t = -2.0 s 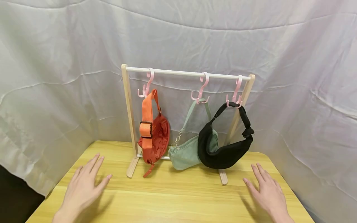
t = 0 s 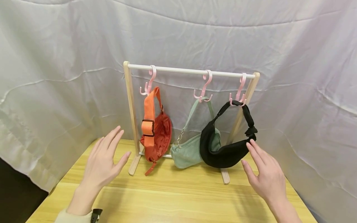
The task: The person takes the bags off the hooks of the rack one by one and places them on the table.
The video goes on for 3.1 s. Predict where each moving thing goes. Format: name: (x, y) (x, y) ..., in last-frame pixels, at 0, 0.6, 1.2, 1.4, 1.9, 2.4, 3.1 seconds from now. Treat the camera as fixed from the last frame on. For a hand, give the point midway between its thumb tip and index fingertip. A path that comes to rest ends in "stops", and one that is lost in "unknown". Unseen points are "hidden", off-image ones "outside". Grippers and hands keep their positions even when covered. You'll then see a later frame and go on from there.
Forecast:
left hand: (127, 141) (136, 129) (138, 117) (139, 113) (143, 103) (146, 93) (153, 81)
right hand: (245, 152) (238, 143) (229, 132) (225, 129) (215, 119) (204, 110) (190, 101)

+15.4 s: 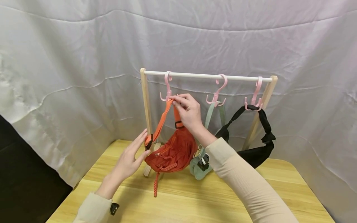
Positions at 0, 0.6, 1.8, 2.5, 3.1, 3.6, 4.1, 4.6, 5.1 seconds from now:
orange waist bag: (172, 152) (172, 153) (161, 153) (155, 151) (147, 152) (143, 157) (141, 158) (139, 159) (137, 162)
left hand: (149, 143) (150, 150) (135, 150) (125, 140) (120, 136) (120, 138) (121, 138) (115, 137) (111, 138)
right hand: (172, 100) (172, 99) (181, 101) (179, 112) (175, 130) (172, 144) (167, 155) (164, 162) (165, 160)

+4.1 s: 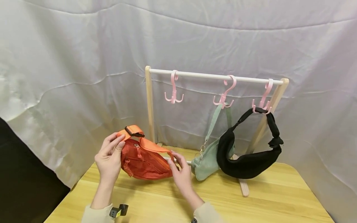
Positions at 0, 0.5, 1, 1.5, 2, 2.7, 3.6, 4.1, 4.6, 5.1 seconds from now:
orange waist bag: (144, 160) (142, 160) (141, 163) (137, 165) (131, 168) (123, 177) (121, 186) (119, 189) stops
left hand: (124, 139) (118, 137) (113, 138) (107, 138) (101, 139) (97, 146) (98, 158) (96, 163) unknown
right hand: (170, 157) (167, 163) (168, 162) (162, 163) (156, 165) (151, 171) (150, 175) (149, 176) (150, 177) (151, 173)

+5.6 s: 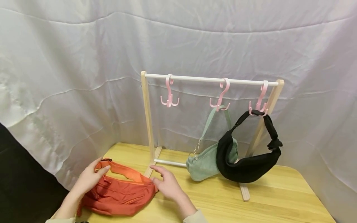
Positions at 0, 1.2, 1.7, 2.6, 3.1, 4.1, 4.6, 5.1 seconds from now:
left hand: (107, 161) (136, 151) (147, 149) (164, 143) (173, 141) (190, 125) (198, 113) (207, 103)
right hand: (151, 171) (165, 155) (173, 150) (193, 147) (208, 146) (230, 137) (230, 133) (230, 125)

